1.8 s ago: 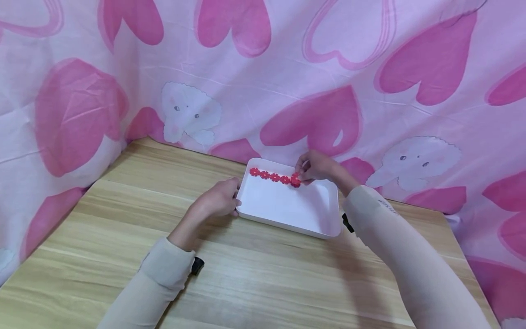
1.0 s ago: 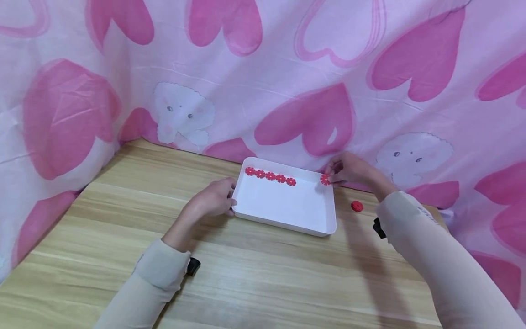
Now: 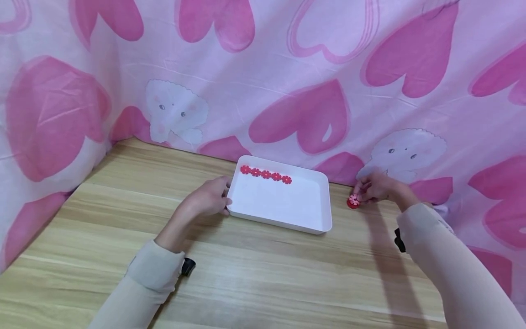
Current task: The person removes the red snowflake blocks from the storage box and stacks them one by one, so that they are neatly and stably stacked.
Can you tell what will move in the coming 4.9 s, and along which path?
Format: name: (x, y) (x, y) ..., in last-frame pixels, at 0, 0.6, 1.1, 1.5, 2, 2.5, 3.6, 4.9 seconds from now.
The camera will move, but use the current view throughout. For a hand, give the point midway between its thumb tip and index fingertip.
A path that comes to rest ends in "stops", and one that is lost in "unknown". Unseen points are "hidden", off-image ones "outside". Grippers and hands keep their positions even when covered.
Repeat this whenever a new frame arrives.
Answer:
right hand: (359, 200) (355, 198) (345, 185) (330, 179) (317, 175) (302, 175) (286, 186) (295, 184)

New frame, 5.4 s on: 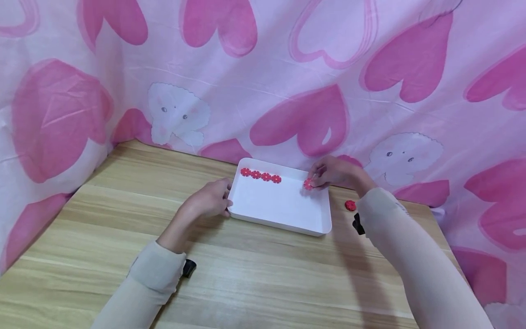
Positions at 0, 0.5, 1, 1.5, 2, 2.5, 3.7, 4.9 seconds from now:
red snowflake block: (309, 185) (327, 185) (351, 199) stops
right hand: (312, 184) (331, 186) (354, 199) (355, 205) (353, 203) (353, 198) (316, 178) (281, 184)

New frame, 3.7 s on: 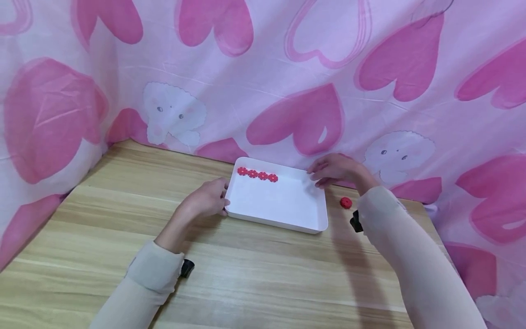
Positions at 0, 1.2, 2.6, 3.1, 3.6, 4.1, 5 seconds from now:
red snowflake block: (273, 178) (273, 178) (281, 182) (298, 180) (315, 181) (334, 187) (347, 200)
right hand: (312, 177) (277, 183) (284, 181) (301, 179) (318, 181) (338, 187) (351, 201)

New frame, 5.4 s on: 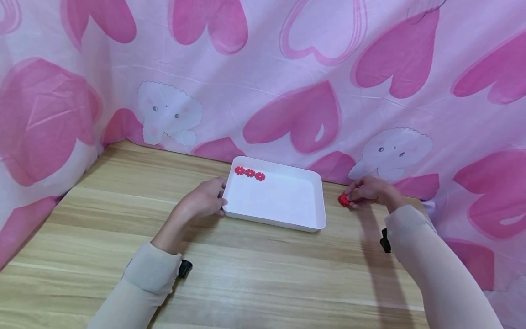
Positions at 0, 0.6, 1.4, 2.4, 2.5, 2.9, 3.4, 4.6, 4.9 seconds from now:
red snowflake block: (260, 176) (260, 176) (260, 176) (260, 176) (260, 176) (259, 180) (257, 183) (280, 177) (292, 179)
right hand: (349, 197) (344, 189) (312, 174) (273, 180) (269, 180) (262, 181) (260, 184) (283, 177) (296, 178)

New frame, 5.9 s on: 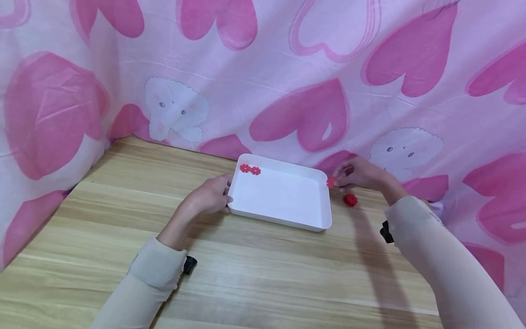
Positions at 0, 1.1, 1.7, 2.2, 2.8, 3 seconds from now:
red snowflake block: (331, 183) (352, 197) stops
right hand: (336, 183) (356, 196) (356, 197) (347, 180) (316, 171) (307, 169)

